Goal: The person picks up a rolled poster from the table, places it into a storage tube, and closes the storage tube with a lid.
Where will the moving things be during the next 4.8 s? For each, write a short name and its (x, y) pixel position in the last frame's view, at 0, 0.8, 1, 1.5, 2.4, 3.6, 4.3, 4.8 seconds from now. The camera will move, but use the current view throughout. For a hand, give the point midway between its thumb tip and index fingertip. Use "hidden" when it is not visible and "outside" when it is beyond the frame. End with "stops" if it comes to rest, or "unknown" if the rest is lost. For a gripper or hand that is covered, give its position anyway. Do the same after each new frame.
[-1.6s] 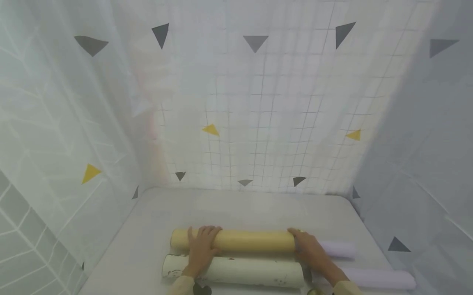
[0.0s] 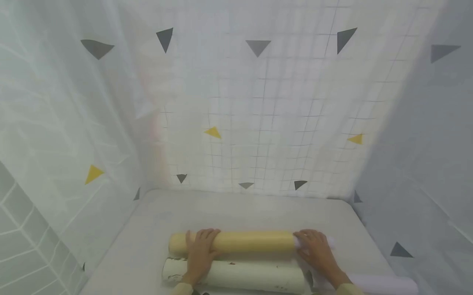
right hand: (301, 241) (326, 232) (322, 232) (308, 233) (295, 234) (304, 241) (304, 240) (300, 240)

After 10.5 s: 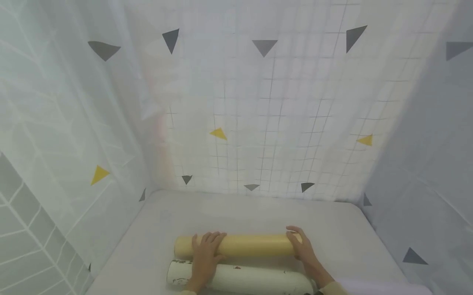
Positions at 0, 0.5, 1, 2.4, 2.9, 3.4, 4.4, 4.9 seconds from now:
white floral storage tube: (240, 279) (240, 279) (240, 279) (238, 279) (239, 273) (239, 272) (235, 269) (235, 269)
left hand: (230, 246) (230, 246) (229, 246) (245, 281) (247, 270) (246, 273) (241, 270) (242, 269)
right hand: (293, 230) (292, 232) (289, 237) (288, 231) (288, 231) (292, 230) (332, 268) (341, 280)

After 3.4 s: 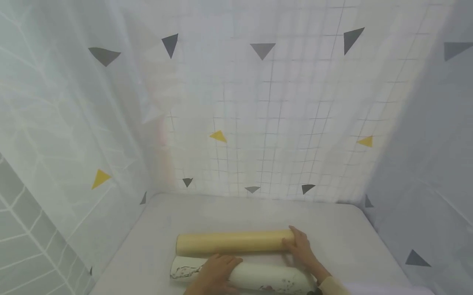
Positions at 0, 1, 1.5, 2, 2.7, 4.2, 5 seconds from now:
rolled white poster: (377, 290) (377, 290) (375, 292) (361, 284) (351, 280) (348, 278) (347, 276)
left hand: (246, 276) (241, 273) (242, 272) (242, 272) (242, 271) stops
right hand: (292, 233) (333, 270) (342, 283) (333, 274) (314, 265) (306, 257) (304, 256)

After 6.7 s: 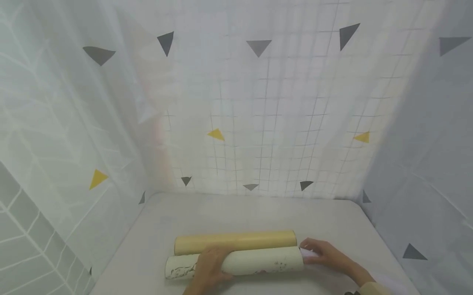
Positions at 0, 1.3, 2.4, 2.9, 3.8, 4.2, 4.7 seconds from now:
rolled white poster: (344, 268) (343, 273) (343, 272) (337, 270) (328, 268) (320, 267) (314, 267)
right hand: (305, 255) (306, 258) (311, 264) (310, 265) (310, 267) (310, 267) (323, 269)

